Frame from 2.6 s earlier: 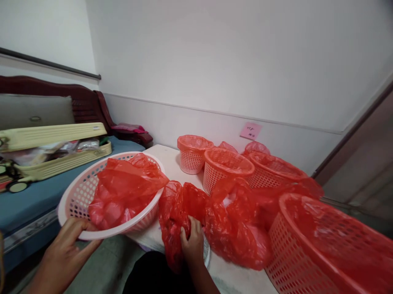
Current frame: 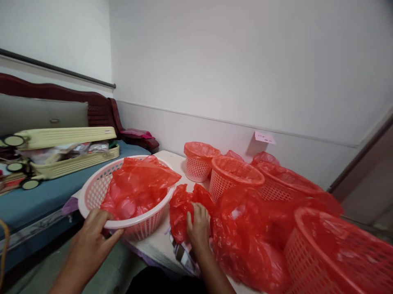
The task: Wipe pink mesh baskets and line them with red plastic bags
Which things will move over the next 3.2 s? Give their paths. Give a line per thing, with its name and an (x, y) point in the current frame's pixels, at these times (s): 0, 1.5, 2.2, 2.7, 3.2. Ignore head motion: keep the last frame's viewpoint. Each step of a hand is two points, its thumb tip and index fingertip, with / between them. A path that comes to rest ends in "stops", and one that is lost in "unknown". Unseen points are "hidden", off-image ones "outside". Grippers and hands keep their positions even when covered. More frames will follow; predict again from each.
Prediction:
light pink mesh basket: (129, 198) (134, 198) (128, 201) (133, 201) (146, 205)
red plastic bag: (138, 189) (143, 185) (129, 189) (132, 204) (141, 207)
crumpled red plastic bag: (189, 212) (183, 227) (154, 242) stops
left hand: (123, 224)/(115, 224) (128, 219)/(119, 218) (118, 228)/(112, 228) (117, 239)/(110, 239) (126, 246)/(122, 242)
right hand: (190, 216)/(191, 207) (179, 232)/(180, 230) (143, 191)/(154, 175) (124, 195)/(136, 187) (146, 196)/(142, 194)

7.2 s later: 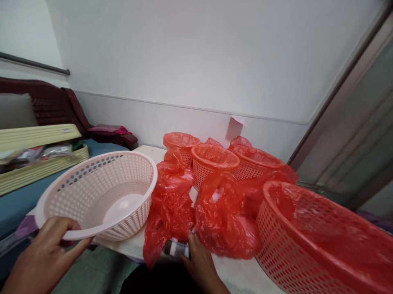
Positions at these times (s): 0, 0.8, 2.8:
light pink mesh basket: (103, 197) (99, 199) (68, 236)
brown and white striped cloth: (177, 249) (183, 250) (182, 239)
left hand: (86, 232)/(75, 231) (91, 246)/(78, 238) outside
right hand: (187, 259)/(188, 231) (203, 260)/(202, 233) (198, 215)/(196, 202)

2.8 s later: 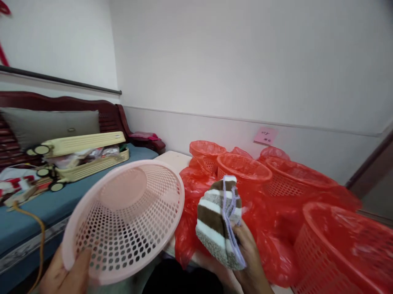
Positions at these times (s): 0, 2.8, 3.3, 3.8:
light pink mesh basket: (126, 214) hidden (151, 206) hidden
brown and white striped cloth: (221, 223) (184, 256) (215, 241) (181, 260)
right hand: (227, 218)/(224, 207) (185, 249)/(184, 238) (204, 241)/(205, 237) (175, 258)/(175, 245)

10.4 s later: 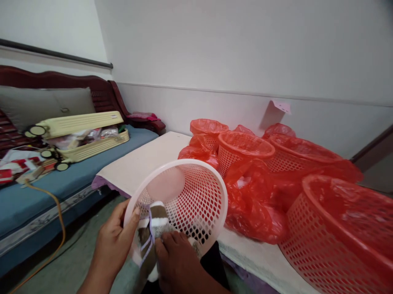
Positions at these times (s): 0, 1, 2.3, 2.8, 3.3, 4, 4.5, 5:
light pink mesh basket: (176, 208) (182, 218) hidden (163, 203) (160, 201) (156, 197) (147, 194) (140, 191)
brown and white striped cloth: (152, 238) (161, 215) (140, 218) (146, 219) (142, 226) (134, 237) (142, 214) (130, 229)
left hand: (140, 209)/(138, 202) (140, 231)/(140, 243) unknown
right hand: (158, 270)/(153, 243) (166, 220)/(161, 218) (138, 246)/(142, 208) (154, 218)/(149, 207) unknown

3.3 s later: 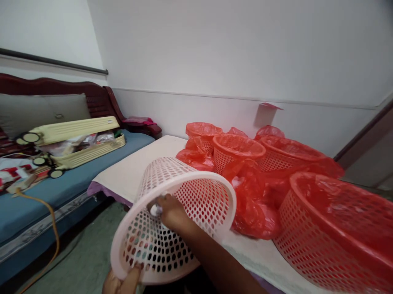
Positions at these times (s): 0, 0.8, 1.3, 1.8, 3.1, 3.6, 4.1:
light pink mesh basket: (159, 203) (155, 200) (146, 197) (138, 195) (173, 215) (173, 217) (177, 209)
brown and white striped cloth: (141, 229) (134, 240) (142, 216) (130, 232) (146, 217) (154, 214) (155, 244)

